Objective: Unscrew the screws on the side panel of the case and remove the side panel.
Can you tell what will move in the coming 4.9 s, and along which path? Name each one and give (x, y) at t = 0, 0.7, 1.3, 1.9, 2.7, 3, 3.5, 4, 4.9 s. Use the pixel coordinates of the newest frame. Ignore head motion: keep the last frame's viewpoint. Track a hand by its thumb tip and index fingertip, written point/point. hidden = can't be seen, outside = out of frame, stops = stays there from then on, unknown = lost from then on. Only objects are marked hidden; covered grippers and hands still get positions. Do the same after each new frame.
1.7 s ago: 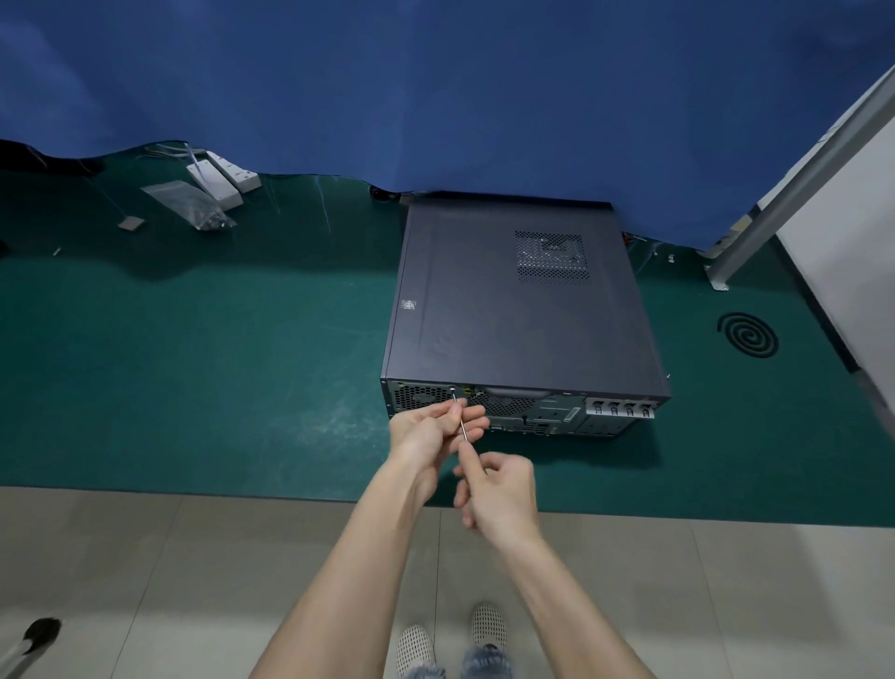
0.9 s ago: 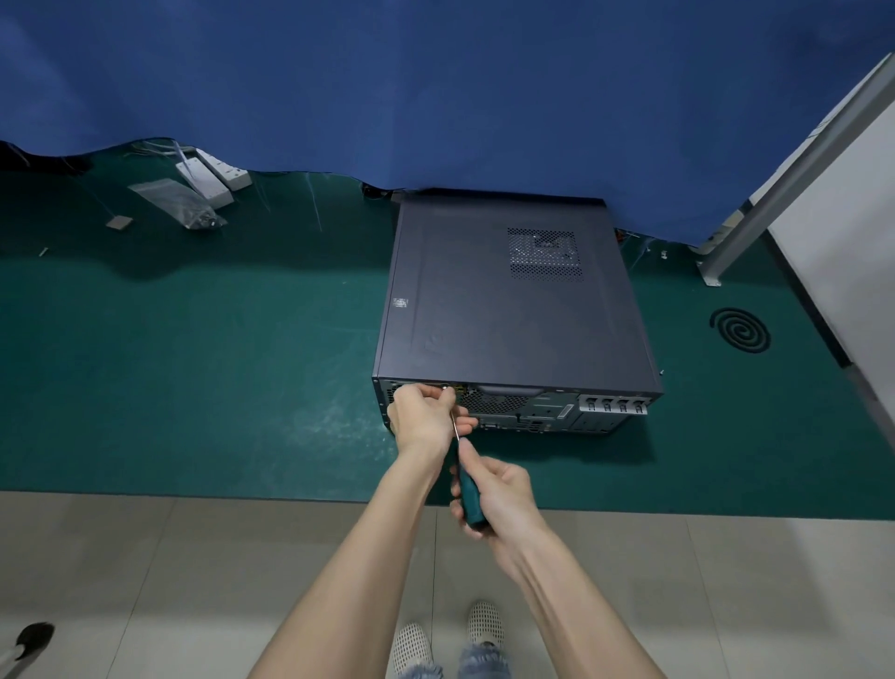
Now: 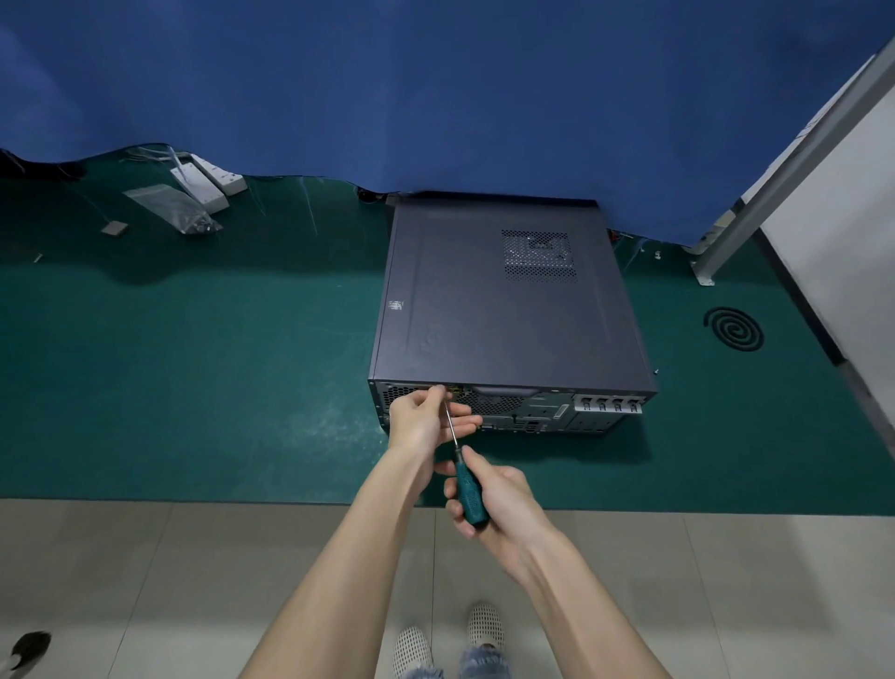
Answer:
green-handled screwdriver: (461, 466) (461, 465) (543, 403) (717, 322) (707, 331) (649, 277) (412, 459) (399, 475) (396, 476)
left hand: (441, 392)/(454, 401) (442, 395)/(458, 400) (475, 379)/(489, 391) (594, 317)/(604, 288) (573, 316)/(572, 300) (530, 374)/(530, 375) (372, 442)/(388, 440) (391, 438)/(390, 429) (387, 441)/(386, 427)
right hand: (456, 448)/(440, 475) (452, 447)/(442, 473) (505, 401)/(508, 432) (680, 340)/(681, 340) (684, 347)/(689, 345) (620, 273)/(625, 300) (397, 460)/(392, 469) (392, 466)/(392, 461) (389, 473)/(385, 461)

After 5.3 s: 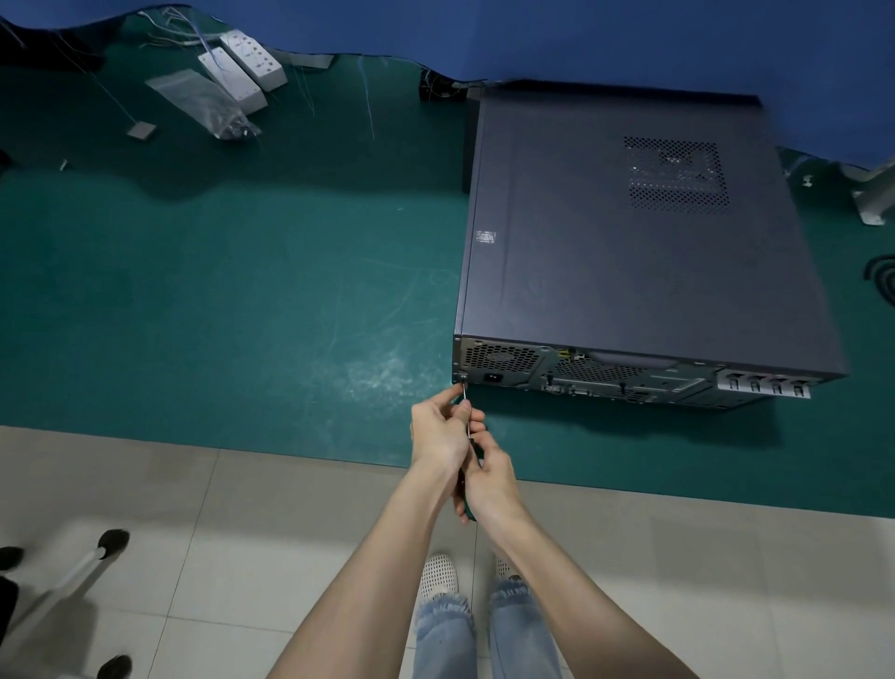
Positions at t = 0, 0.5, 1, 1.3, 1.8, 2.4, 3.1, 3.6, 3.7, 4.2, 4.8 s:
left hand: (463, 404)/(458, 384) (465, 399)/(463, 385) (461, 389)/(465, 387) (472, 393)/(471, 399) (475, 397)/(471, 400) (476, 396)/(478, 406) (486, 409)/(473, 411) (478, 404)/(473, 411) (474, 405)/(474, 411) (469, 383)/(462, 387) (467, 381)/(469, 386)
right hand: (464, 440)/(454, 427) (463, 438)/(450, 466) (461, 433)/(445, 461) (460, 441)/(455, 465) (444, 448)/(456, 470) (467, 448)/(454, 468) (460, 455)/(457, 471) (476, 443)/(455, 461) (480, 451)/(454, 467) (465, 450)/(467, 466) (465, 447)/(471, 457)

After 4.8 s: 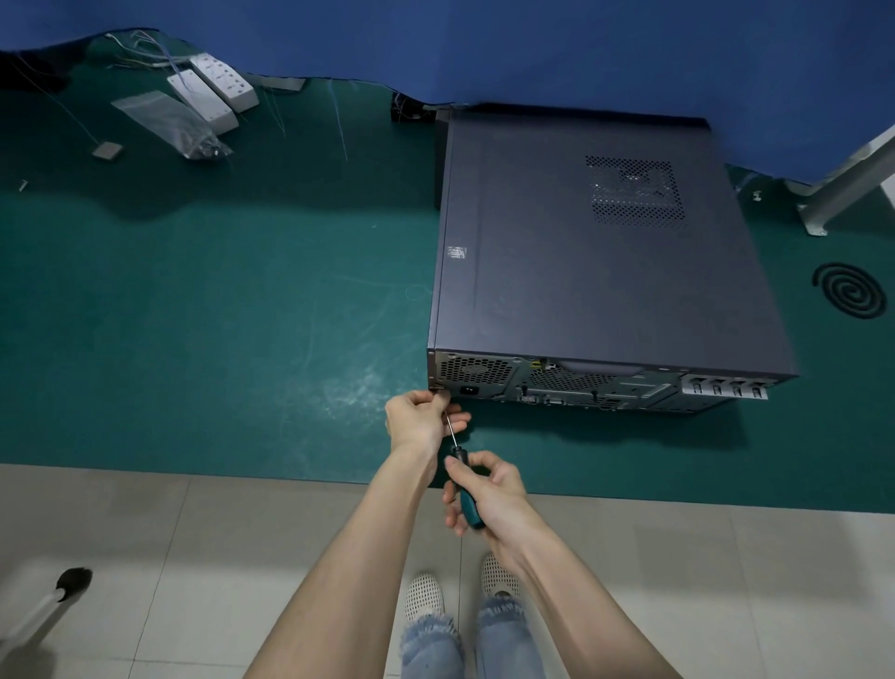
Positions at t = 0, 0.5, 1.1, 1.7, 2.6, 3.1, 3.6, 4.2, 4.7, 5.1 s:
green-handled screwdriver: (460, 461) (475, 467) (498, 459) (522, 464) (502, 471) (502, 472) (500, 470) (498, 467) (524, 474) (533, 474)
left hand: (444, 394)/(446, 400) (411, 400)/(414, 404) (415, 406)/(408, 412) (514, 429)/(503, 417) (500, 430)/(502, 414) (499, 430)/(500, 413) (496, 428)/(495, 410) (501, 422)/(500, 423) (502, 418)/(496, 407) (514, 435)/(506, 406)
right hand: (443, 461)/(449, 471) (463, 481)/(474, 481) (486, 470)/(497, 470) (509, 469)/(517, 474) (494, 465)/(483, 485) (496, 465)/(482, 487) (495, 465)/(480, 488) (486, 452)/(485, 476) (514, 469)/(518, 478) (524, 467)/(520, 478)

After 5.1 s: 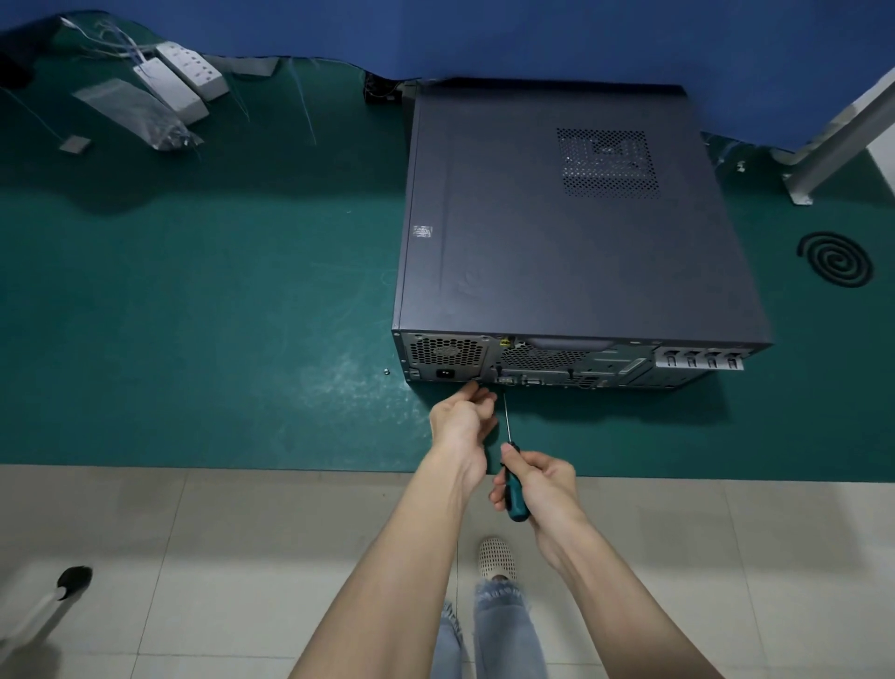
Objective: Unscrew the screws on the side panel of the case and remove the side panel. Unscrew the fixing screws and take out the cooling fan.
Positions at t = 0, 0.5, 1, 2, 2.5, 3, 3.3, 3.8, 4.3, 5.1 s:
green-handled screwdriver: (510, 455) (553, 471) (616, 357) (596, 356) (624, 358) (892, 174) outside hidden outside outside
dark gray case side panel: (537, 277) (537, 277) (567, 213) (560, 225) (561, 220) (606, 161) (665, 91) outside outside (845, 144)
left hand: (491, 416)/(484, 388) (507, 414)/(513, 377) (507, 339)/(509, 241) (446, 331)/(493, 250) (448, 318)/(502, 239) (453, 160)/(498, 168) outside unknown
right hand: (500, 449)/(498, 459) (503, 469)/(535, 485) (605, 308)/(574, 331) (601, 315)/(577, 351) (612, 309)/(595, 331) (859, 105)/(782, 219) (837, 1)/outside unknown

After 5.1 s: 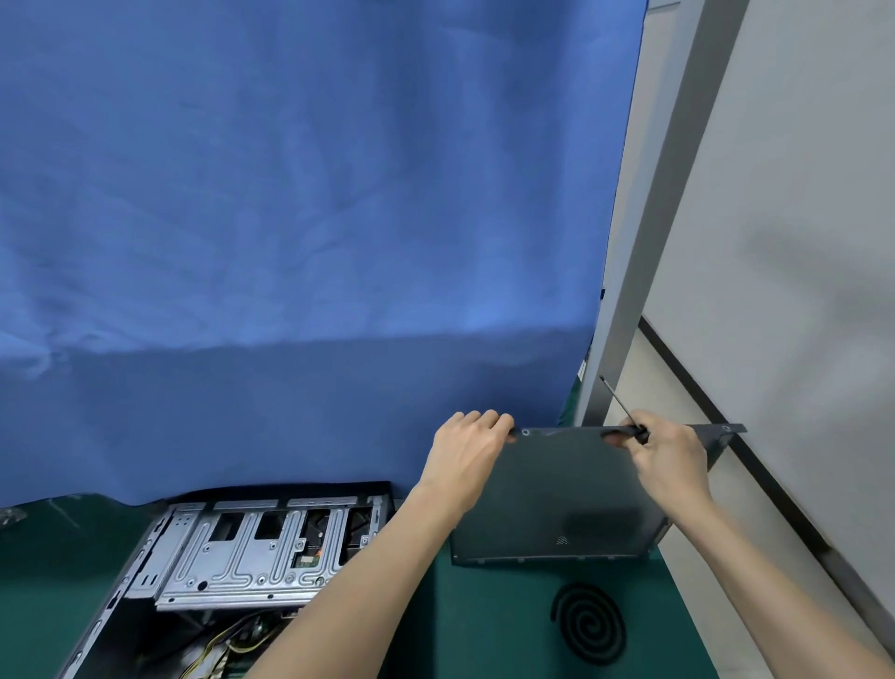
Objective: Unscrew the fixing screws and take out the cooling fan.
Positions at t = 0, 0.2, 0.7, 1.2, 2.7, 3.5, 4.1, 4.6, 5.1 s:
green-handled screwdriver: (638, 430) (630, 417) (627, 413) (400, 547) (308, 538) (256, 515) stops
dark gray case side panel: (573, 493) (570, 486) (568, 477) (593, 473) stops
left hand: (465, 479)/(491, 454) (486, 418)/(493, 396) (423, 443)/(440, 390) (261, 546)/(288, 512) (279, 571)/(284, 531) (274, 544)/(262, 541) (269, 544)/(272, 536) (273, 549)/(267, 525) (270, 553)/(273, 537)
right hand: (624, 439)/(619, 437) (606, 421)/(612, 422) (596, 404)/(626, 396) (387, 572)/(392, 549) (309, 519)/(319, 525) (247, 525)/(242, 506) (248, 521)/(238, 496) (241, 520)/(240, 496) (260, 523)/(245, 487)

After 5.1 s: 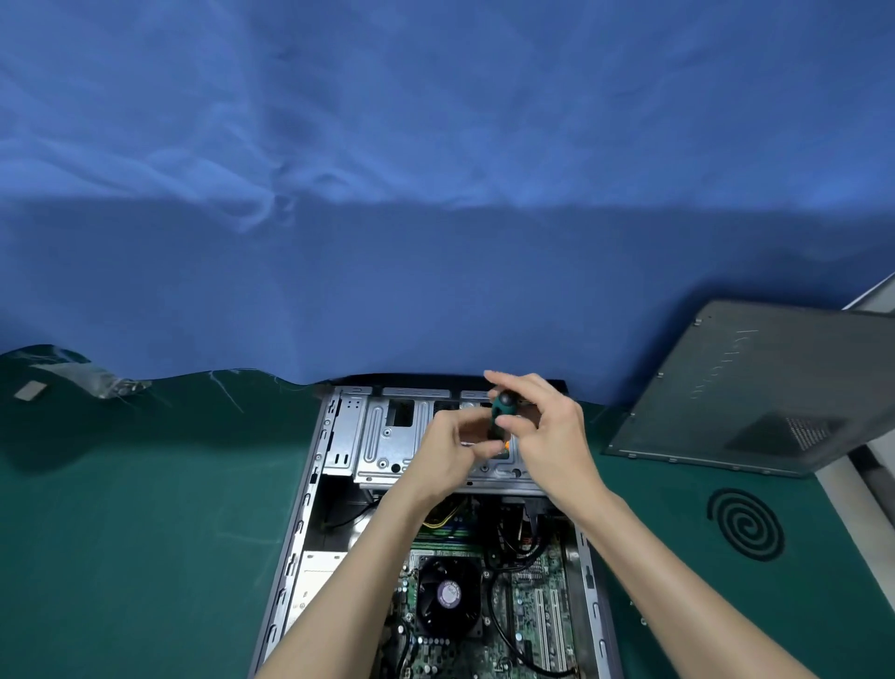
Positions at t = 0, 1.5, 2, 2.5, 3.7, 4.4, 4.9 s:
green-handled screwdriver: (502, 416) (501, 415) (504, 415) (507, 416) (575, 436) (637, 505) (648, 419)
left hand: (503, 447)/(508, 432) (504, 445)/(495, 422) (502, 436)/(506, 428) (512, 448)/(507, 419) (516, 429)/(514, 431) (503, 447)/(502, 430) (531, 444)/(529, 423)
right hand: (503, 419)/(484, 380) (482, 411)/(475, 387) (500, 413)/(487, 375) (501, 413)/(487, 385) (538, 407)/(541, 430) (610, 479)/(607, 476) (632, 402)/(626, 413)

